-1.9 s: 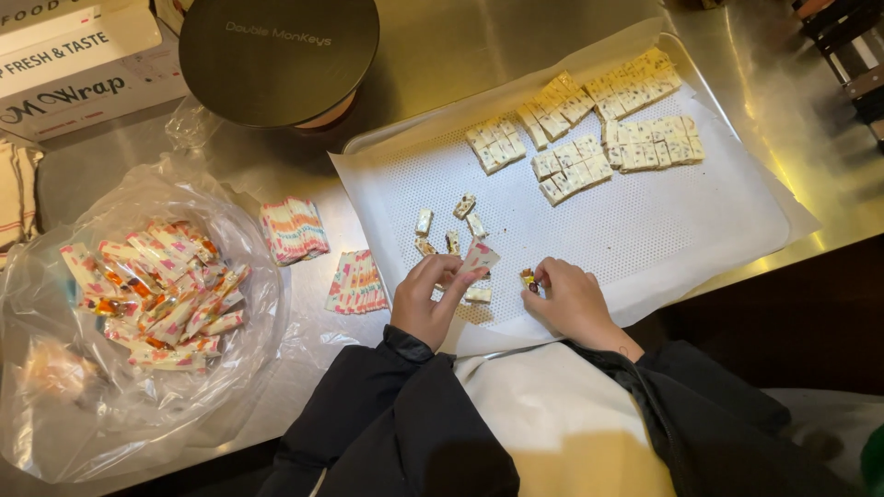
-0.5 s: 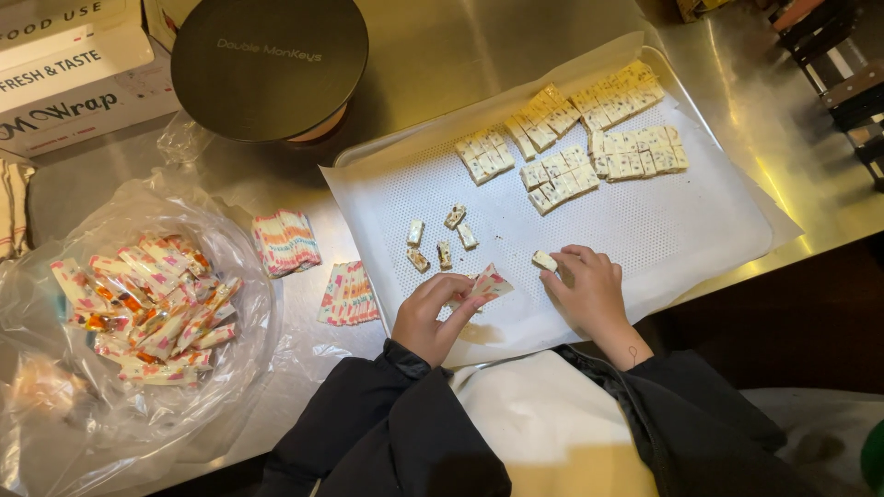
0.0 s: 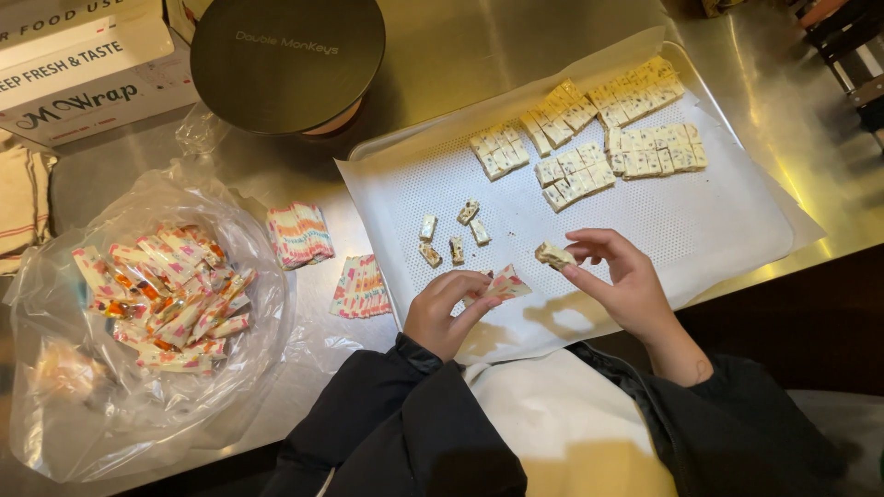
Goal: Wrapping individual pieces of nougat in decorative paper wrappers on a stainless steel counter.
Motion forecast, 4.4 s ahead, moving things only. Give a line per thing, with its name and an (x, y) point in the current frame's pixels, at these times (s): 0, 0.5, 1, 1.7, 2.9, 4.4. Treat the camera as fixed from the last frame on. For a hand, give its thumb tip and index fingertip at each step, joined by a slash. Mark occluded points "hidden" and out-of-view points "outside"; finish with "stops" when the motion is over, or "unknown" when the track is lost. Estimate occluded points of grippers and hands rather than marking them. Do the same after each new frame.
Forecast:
pink patterned paper wrapper: (506, 286) (511, 291) (508, 295) (512, 294) (492, 289) (484, 285)
small nougat piece: (554, 255) (545, 279) (541, 280) (535, 290) (522, 288) hidden
left hand: (496, 298)/(482, 299) (500, 305)/(490, 302) (499, 306)/(491, 304) (499, 304)/(489, 301) (502, 283)/(475, 270) (514, 286)/(485, 257)
right hand: (563, 272)/(570, 236) (556, 288)/(551, 275) (561, 286)/(551, 280) (557, 290)/(548, 294) (541, 296)/(536, 264) (505, 329)/(512, 309)

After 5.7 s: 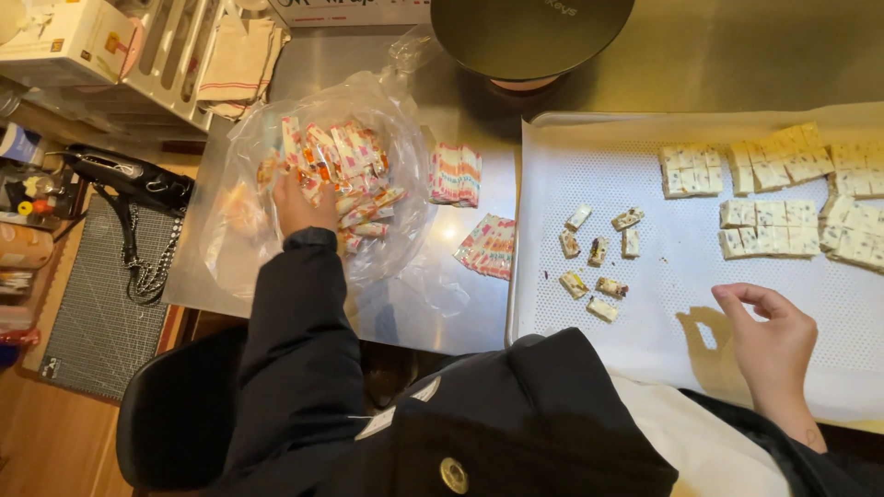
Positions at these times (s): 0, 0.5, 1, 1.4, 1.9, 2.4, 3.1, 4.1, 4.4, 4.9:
pink patterned paper wrapper: hidden hidden (481, 231) (483, 228) (565, 252) (653, 271) (638, 301) (628, 305) (616, 312) (557, 284)
left hand: (326, 186)/(295, 169) (478, 245)/(479, 237) (473, 240)/(468, 231) (471, 235)/(464, 242) (551, 261)/(546, 251) (646, 273)/(633, 256) (647, 304)/(663, 279) (615, 308)/(615, 305) (600, 310)/(601, 308) (552, 289)/(550, 284)
right hand: (720, 291)/(721, 296) (711, 290)/(701, 288) (703, 299)/(694, 290) (704, 300)/(694, 290) (675, 298)/(678, 268) (649, 299)/(665, 266) (662, 324)/(652, 312) (634, 339)/(616, 321) (623, 347)/(609, 317) (623, 296)/(625, 281)

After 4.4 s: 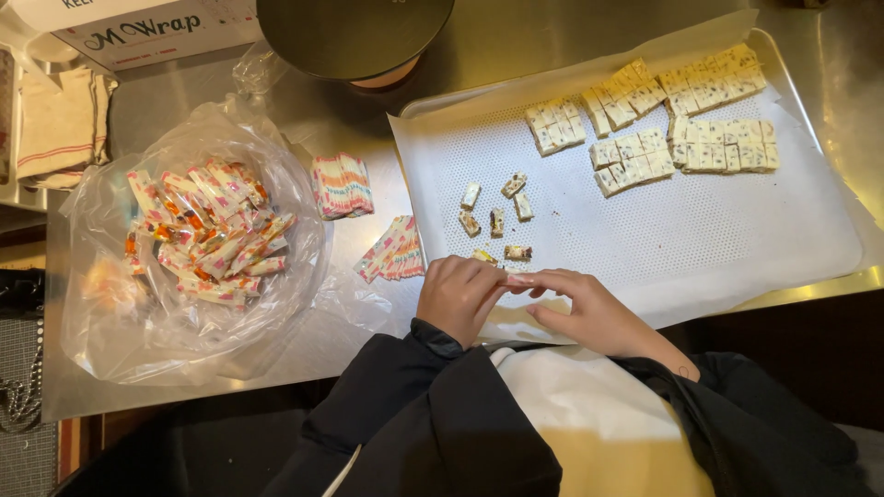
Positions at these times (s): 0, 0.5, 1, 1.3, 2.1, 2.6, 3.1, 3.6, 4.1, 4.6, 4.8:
pink patterned paper wrapper: (515, 282) (456, 272) (451, 268) (450, 266) (462, 275) (471, 267) (471, 269) (478, 270) (477, 279) stops
small nougat piece with dark bits: (518, 253) (515, 254) (510, 255) (510, 256) (538, 259) (510, 257) (508, 263) (507, 271) (505, 273) stops
left hand: (503, 285)/(503, 282) (454, 278)/(449, 275) (442, 272)/(443, 264) (435, 271)/(440, 264) (452, 277)/(456, 272) (461, 270)/(464, 265) (461, 267)/(464, 262) (462, 271)/(465, 267) (467, 280)/(471, 278) (470, 281)/(472, 277) (475, 282)/(477, 273)
right hand: (529, 313)/(510, 289) (526, 262)/(525, 247) (523, 265)/(524, 253) (517, 264)/(524, 245) (543, 271)/(551, 255) (516, 271)/(516, 248) (518, 276)/(512, 258) (519, 277)/(511, 267) (512, 281)/(502, 263) (501, 284)/(495, 265) (508, 272)/(505, 259)

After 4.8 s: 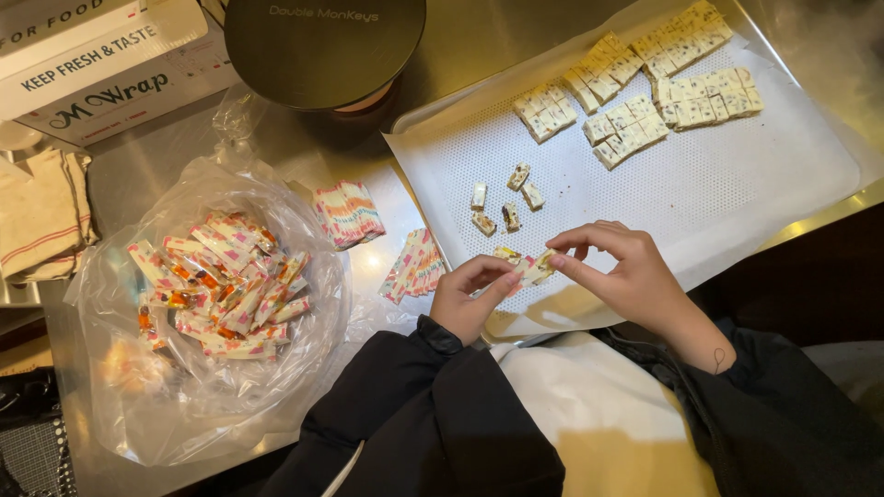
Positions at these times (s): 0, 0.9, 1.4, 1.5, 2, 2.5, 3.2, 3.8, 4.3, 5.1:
pink patterned paper wrapper: (526, 273) (513, 273) (512, 263) (516, 263) (514, 262) (519, 267) (515, 278) (520, 276) (509, 269) (496, 278)
small nougat piece with dark bits: (543, 262) (528, 266) (524, 253) (528, 254) (527, 255) (535, 264) hidden hidden (525, 269) (505, 278)
left hand: (517, 278)/(517, 268) (533, 281)/(524, 260) (530, 268)/(522, 252) (532, 273)/(522, 255) (534, 271)/(523, 251) (537, 277)/(528, 257) (541, 282)/(533, 258) (536, 283)/(537, 266) (520, 272)/(511, 242) (511, 283)/(509, 271)
right hand: (554, 260)/(548, 248) (535, 258)/(545, 256) (549, 245)/(530, 243) (574, 227)/(539, 241) (575, 242)/(543, 250) (568, 253)/(544, 261) (546, 265)/(539, 284) (540, 289)/(535, 291) (547, 286)/(535, 270) (531, 284)/(527, 270)

